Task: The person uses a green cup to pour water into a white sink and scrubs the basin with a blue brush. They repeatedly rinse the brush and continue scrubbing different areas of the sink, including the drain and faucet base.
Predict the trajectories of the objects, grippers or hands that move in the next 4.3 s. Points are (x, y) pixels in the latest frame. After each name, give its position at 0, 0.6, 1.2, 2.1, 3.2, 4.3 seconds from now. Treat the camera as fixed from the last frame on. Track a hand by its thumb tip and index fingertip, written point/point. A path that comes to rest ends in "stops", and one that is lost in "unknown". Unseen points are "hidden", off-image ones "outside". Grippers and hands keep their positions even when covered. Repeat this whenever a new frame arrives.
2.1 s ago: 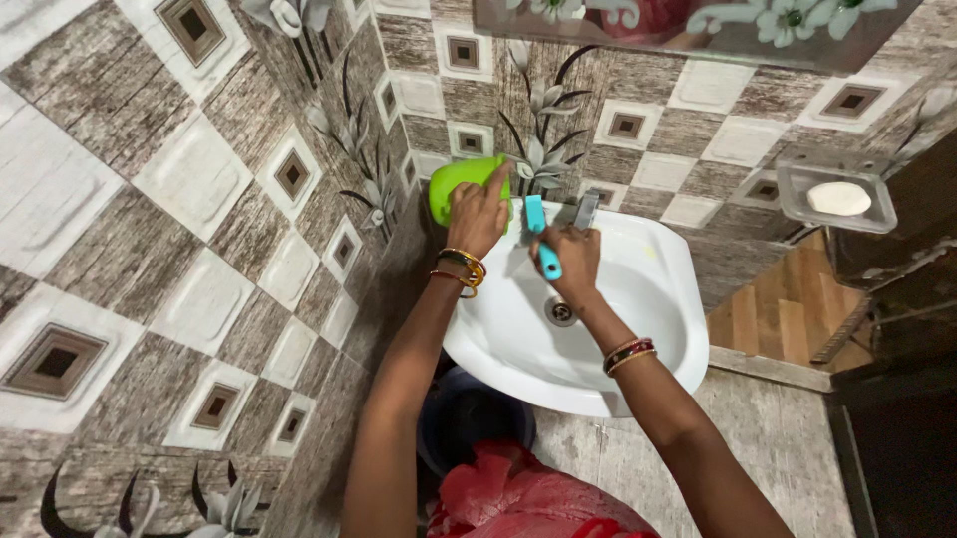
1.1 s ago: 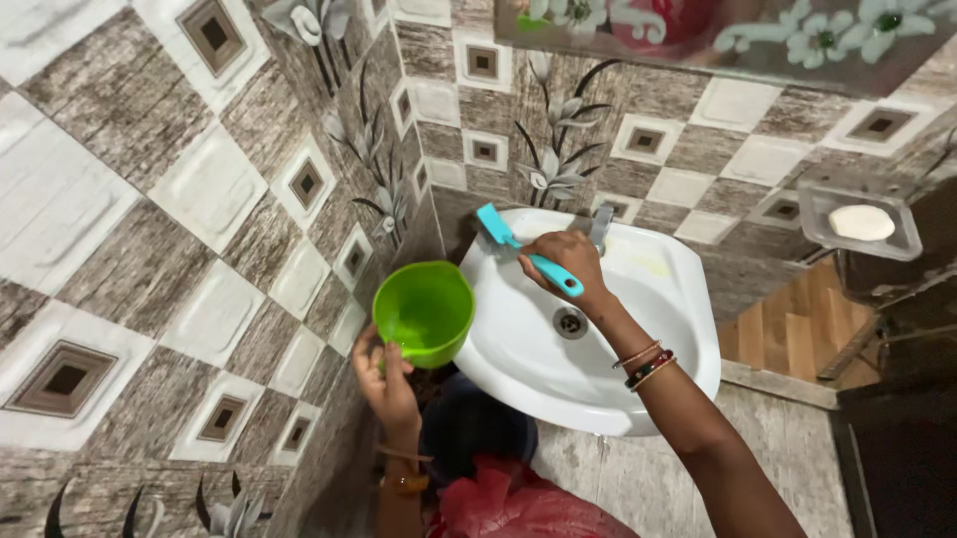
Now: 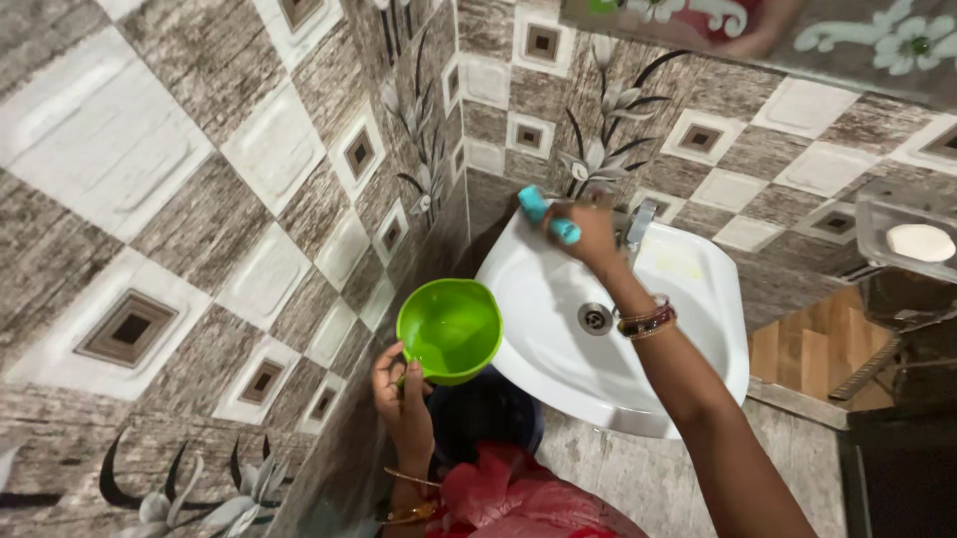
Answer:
green plastic cup: (450, 330) (481, 315) (488, 295) (584, 211) stops
blue scrub brush: (549, 215) (547, 277) (576, 253) (689, 283) (697, 277) (718, 304)
left hand: (414, 362)/(404, 344) (448, 344)/(435, 324) (454, 329)/(441, 309) (550, 244)/(539, 226) (547, 253)/(542, 241) (547, 255)/(541, 244)
right hand: (547, 236)/(547, 232) (551, 277)/(555, 268) (556, 270)/(562, 262) (680, 289)/(687, 286) (686, 281)/(694, 279) (709, 303)/(715, 304)

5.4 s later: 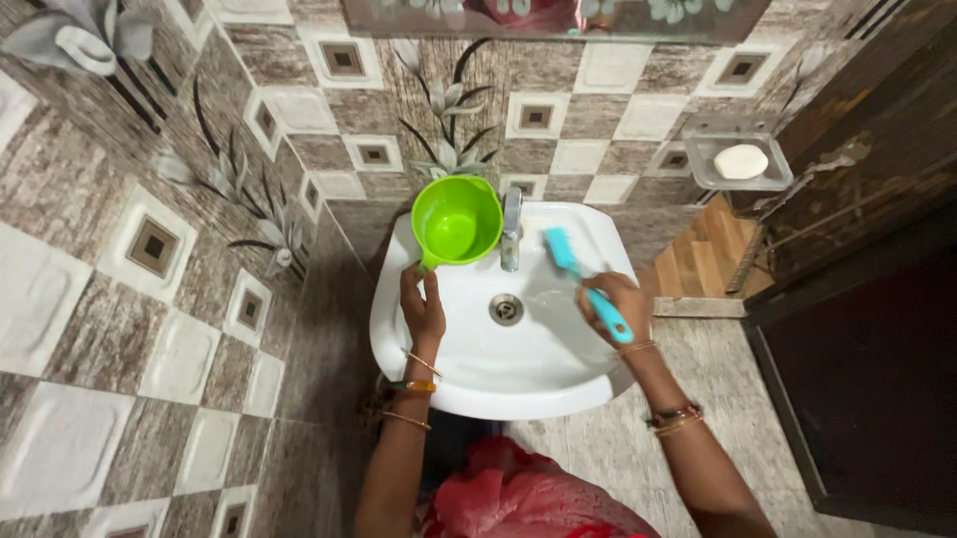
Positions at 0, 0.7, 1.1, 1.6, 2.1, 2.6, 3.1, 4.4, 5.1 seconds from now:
green plastic cup: (456, 220) (458, 221) (456, 222) (453, 221) (455, 226) (467, 338) (455, 359) (372, 422) (426, 406)
blue scrub brush: (586, 285) (565, 255) (569, 255) (556, 290) (593, 306) (628, 345) (577, 359) (596, 315) (621, 307)
left hand: (430, 272)/(425, 263) (429, 273)/(424, 260) (426, 274)/(422, 262) (430, 274)/(428, 265) (423, 276)/(418, 265) (432, 322)/(420, 336) (445, 375)/(428, 385) (337, 491)/(341, 498) (389, 460)/(392, 472)
right hand: (584, 295)/(589, 284) (561, 266)/(567, 263) (562, 264)/(569, 264) (549, 289)/(557, 287) (587, 317)/(589, 307) (619, 352)/(624, 340) (569, 374)/(570, 362) (607, 327)/(599, 314) (636, 312)/(615, 310)

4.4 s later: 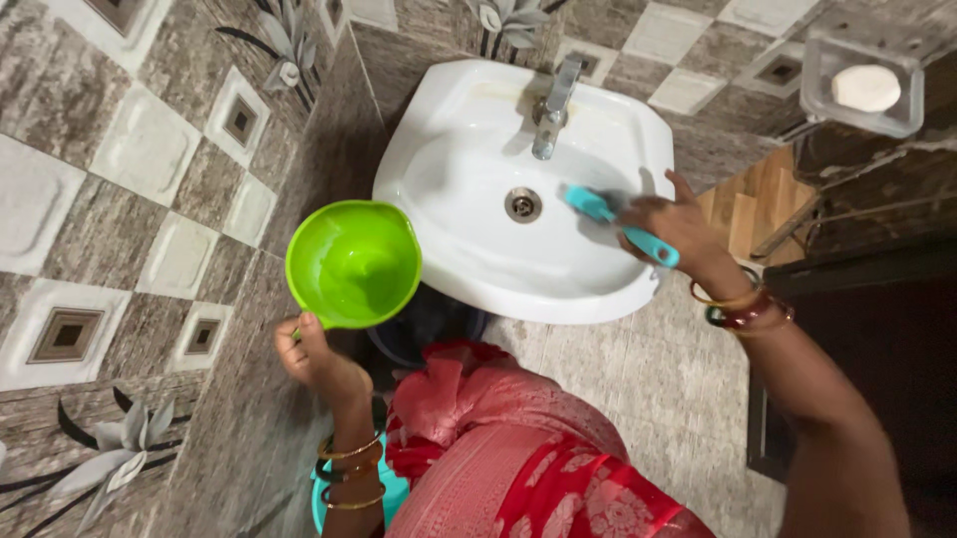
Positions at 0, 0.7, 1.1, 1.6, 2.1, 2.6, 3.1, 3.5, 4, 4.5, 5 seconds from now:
green plastic cup: (354, 265) (414, 265) (442, 246) (447, 244) (448, 244) (448, 242) (445, 247) (453, 242) (455, 244) (436, 248) (433, 250)
blue scrub brush: (621, 226) (649, 226) (592, 213) (664, 261) (639, 227) (615, 211) (544, 191) (666, 236) (661, 232) (608, 196) (576, 188)
left hand: (305, 319)/(308, 327) (364, 306)/(365, 318) (386, 289)/(388, 299) (395, 285)/(399, 295) (398, 283)/(403, 294) (395, 283)/(403, 295) (395, 286)/(404, 300) (399, 280)/(406, 294) (398, 274)/(404, 289) (380, 281)/(389, 296) (377, 285)/(386, 299)
right hand: (628, 241)/(624, 226) (663, 235)/(640, 228) (592, 229)/(588, 213) (661, 276)/(662, 261) (635, 238)/(633, 222) (613, 221)/(610, 207) (551, 208)/(546, 198) (659, 249)/(659, 240) (660, 237)/(662, 237) (608, 200)/(610, 192) (582, 195)/(582, 188)

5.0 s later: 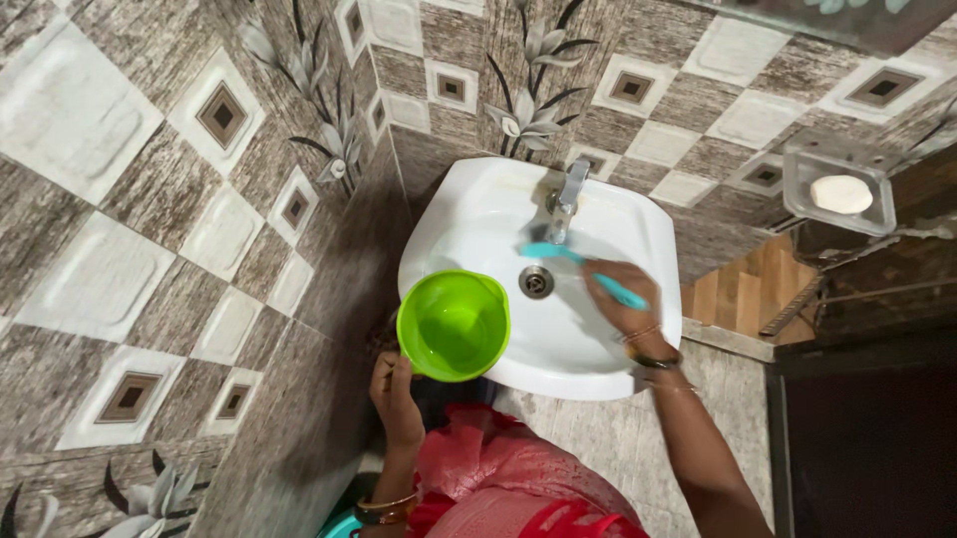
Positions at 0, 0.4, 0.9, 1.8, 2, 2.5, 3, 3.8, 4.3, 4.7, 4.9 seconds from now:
green plastic cup: (453, 326) (452, 326) (417, 337) (436, 334) (433, 345) (409, 336) (396, 269) (410, 232) (396, 230) stops
blue scrub brush: (585, 269) (561, 264) (600, 320) (547, 305) (589, 366) (567, 345) (525, 338) (513, 303) (507, 297) (566, 342) (540, 341)
left hand: (401, 359)/(409, 373) (402, 362)/(410, 378) (368, 379)/(377, 383) (393, 378)/(401, 391) (391, 387)/(408, 387) (374, 374)/(373, 402) (429, 322)/(415, 324) (432, 284)/(418, 285) (426, 284)/(413, 284) (437, 286)/(420, 284) (436, 287)/(419, 284)
right hand: (590, 275)/(590, 268) (564, 271)/(563, 266) (618, 331)/(614, 319) (555, 328)/(553, 314) (598, 368)/(589, 361) (566, 342)/(566, 345) (534, 338)/(520, 342) (522, 314)/(512, 314) (508, 314)/(500, 314) (570, 332)/(564, 354) (525, 342)/(536, 362)

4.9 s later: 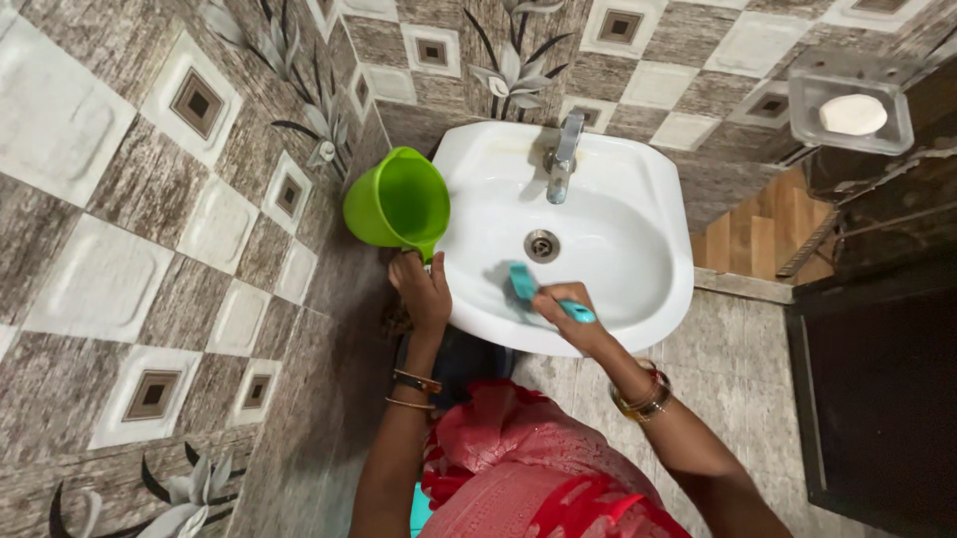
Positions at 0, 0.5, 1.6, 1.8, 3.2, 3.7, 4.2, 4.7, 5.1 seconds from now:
green plastic cup: (398, 202) (433, 206) (500, 234) (501, 236) (728, 156) (922, 47) (938, 51) (903, 75) (903, 75)
blue scrub brush: (550, 297) (599, 296) (648, 299) (667, 262) (619, 313) (627, 316) (634, 316) (631, 305) (599, 288)
left hand: (441, 254)/(424, 253) (459, 269)/(449, 261) (498, 275)/(485, 266) (500, 276)/(485, 270) (672, 167)/(672, 155) outside/(903, 16) outside (695, 253)/(706, 238) (543, 246)/(548, 241)
right hand: (535, 300)/(548, 319) (593, 292)/(606, 314) (637, 297)/(636, 314) (657, 256)/(647, 273) (599, 312)/(602, 316) (611, 329)/(617, 328) (613, 316)/(623, 324) (618, 321)/(628, 306) (608, 305)/(612, 307)

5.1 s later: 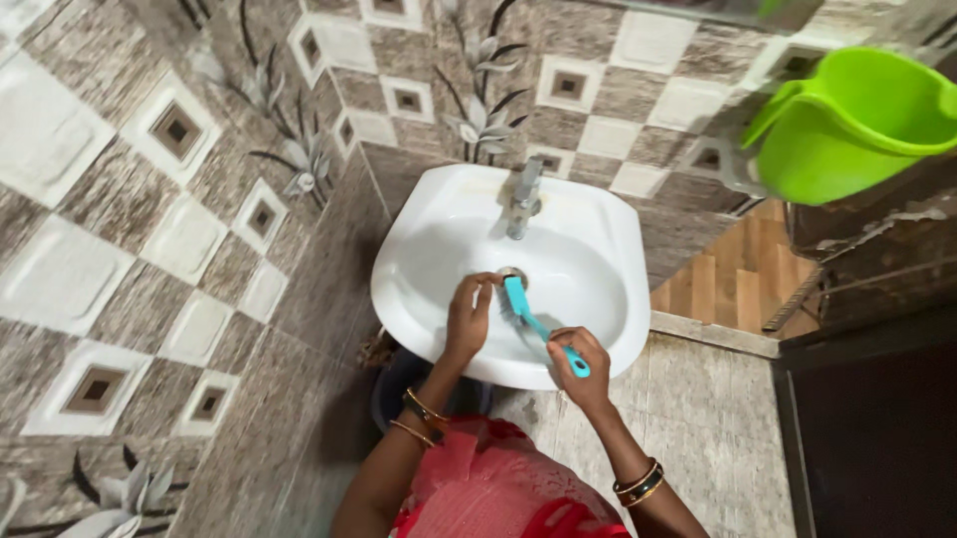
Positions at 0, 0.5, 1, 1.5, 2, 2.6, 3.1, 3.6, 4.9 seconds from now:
blue scrub brush: (543, 327) (530, 314) (528, 315) (524, 318) (527, 324) (524, 323) (557, 341) (528, 330) (528, 297)
left hand: (489, 284)/(496, 280) (431, 286)/(435, 278) (472, 305)/(473, 293) (503, 331)/(504, 309) (525, 350)/(535, 317) (521, 346)/(529, 316) (429, 298)/(431, 276) (410, 300)/(412, 282) (399, 275)/(382, 254)
right hand: (550, 344)/(555, 346) (533, 342)/(533, 329) (530, 342)/(532, 331) (527, 345)/(529, 334) (529, 351)/(532, 339) (525, 346)/(531, 334) (581, 337)/(585, 365) (554, 307)/(565, 336) (485, 283)/(491, 260)

